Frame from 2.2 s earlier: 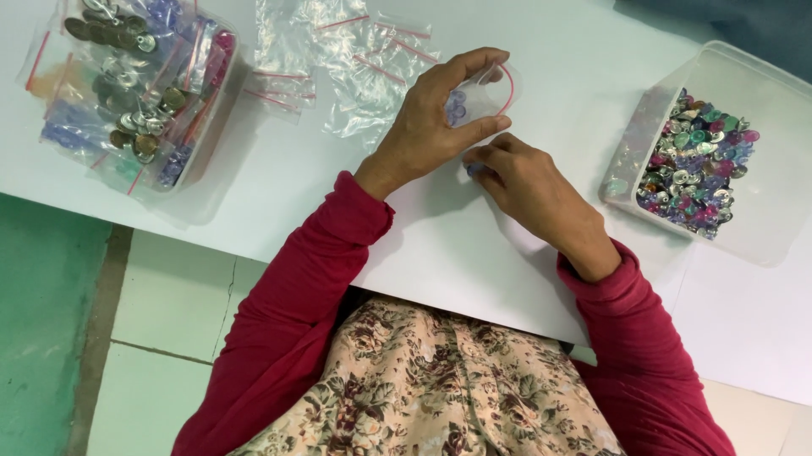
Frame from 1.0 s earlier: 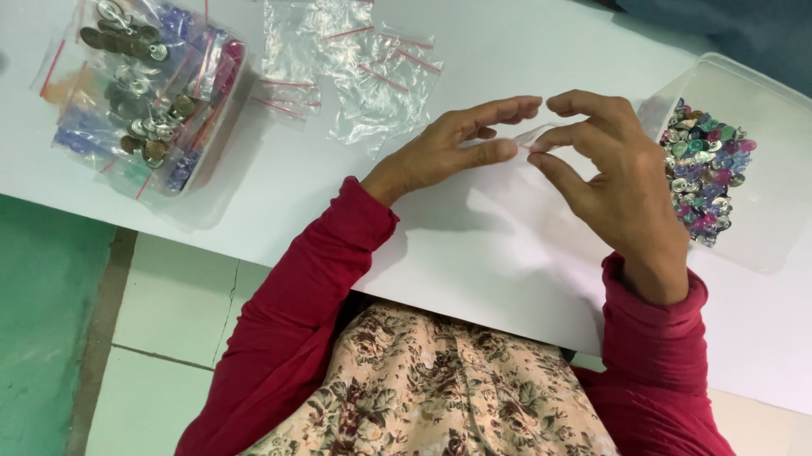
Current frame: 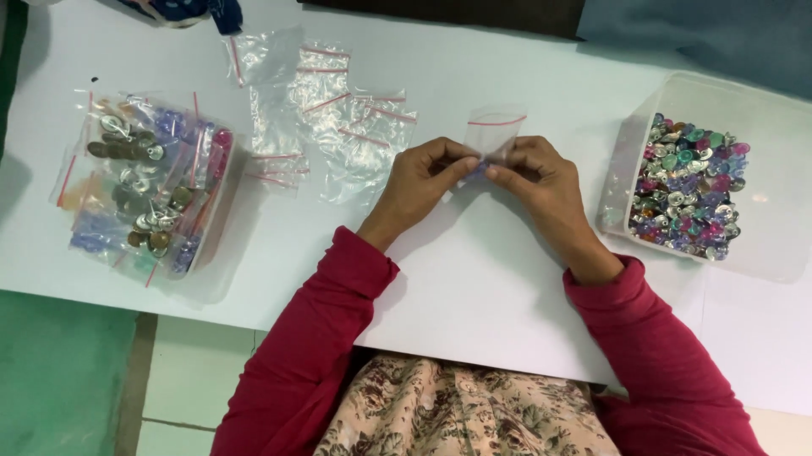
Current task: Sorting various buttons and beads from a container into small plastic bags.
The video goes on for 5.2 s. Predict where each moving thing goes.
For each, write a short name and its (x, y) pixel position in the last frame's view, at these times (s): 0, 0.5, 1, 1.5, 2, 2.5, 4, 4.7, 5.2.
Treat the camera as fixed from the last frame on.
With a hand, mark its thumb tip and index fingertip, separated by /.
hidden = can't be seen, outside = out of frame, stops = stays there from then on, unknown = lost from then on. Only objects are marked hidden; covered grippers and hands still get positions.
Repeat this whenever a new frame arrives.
small clear zip bag with purple buttons: (490, 146) (486, 158) (480, 158) (479, 155) (496, 166) (487, 155) (510, 182) (500, 166) (501, 171)
left hand: (478, 163)/(479, 159) (482, 175)/(486, 176) (482, 177)/(483, 170) (479, 171)/(475, 166) (481, 174)/(483, 166) (482, 174)/(479, 168) (497, 197)/(478, 213) (489, 180)/(482, 187) (489, 189)/(477, 202)
right hand: (487, 171)/(493, 162) (491, 170)/(489, 166) (492, 175)/(490, 163) (490, 173)/(488, 172) (481, 181)/(484, 180) (498, 165)/(492, 162) (492, 183)/(491, 176) (488, 177)/(489, 171) (499, 170)/(497, 169)

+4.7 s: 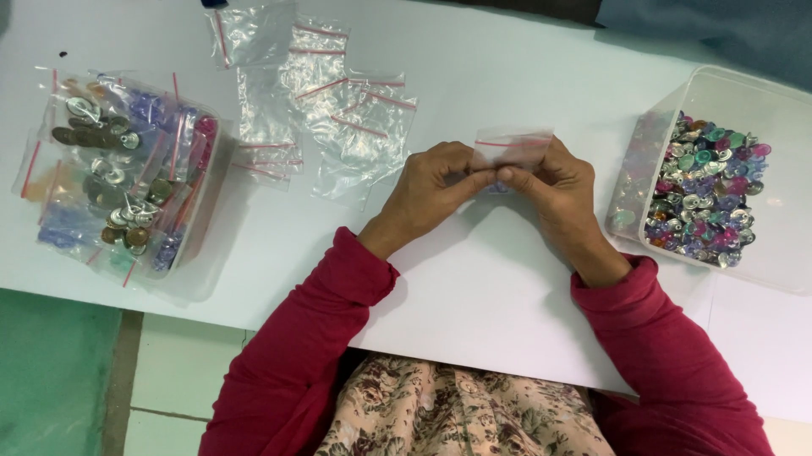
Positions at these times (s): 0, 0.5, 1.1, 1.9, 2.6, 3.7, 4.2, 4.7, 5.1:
small clear zip bag with purple buttons: (510, 161) (511, 166) (502, 171) (496, 169) (496, 170) (503, 168) (477, 168) (428, 180) (148, 186)
left hand: (498, 177)/(490, 183) (498, 186)/(483, 199) (485, 155)/(484, 147) (477, 149)/(477, 145) (479, 154)/(479, 154) (479, 156)/(479, 155) (449, 149)/(444, 145) (373, 169)/(365, 180) (77, 195)/(70, 205)
right hand: (496, 172)/(498, 166) (508, 166)/(506, 163) (508, 165)/(509, 159) (534, 145)/(533, 145) (528, 152)/(528, 141) (477, 187)/(480, 179) (469, 187)/(471, 181) (454, 193)/(452, 172) (194, 194)/(187, 153)

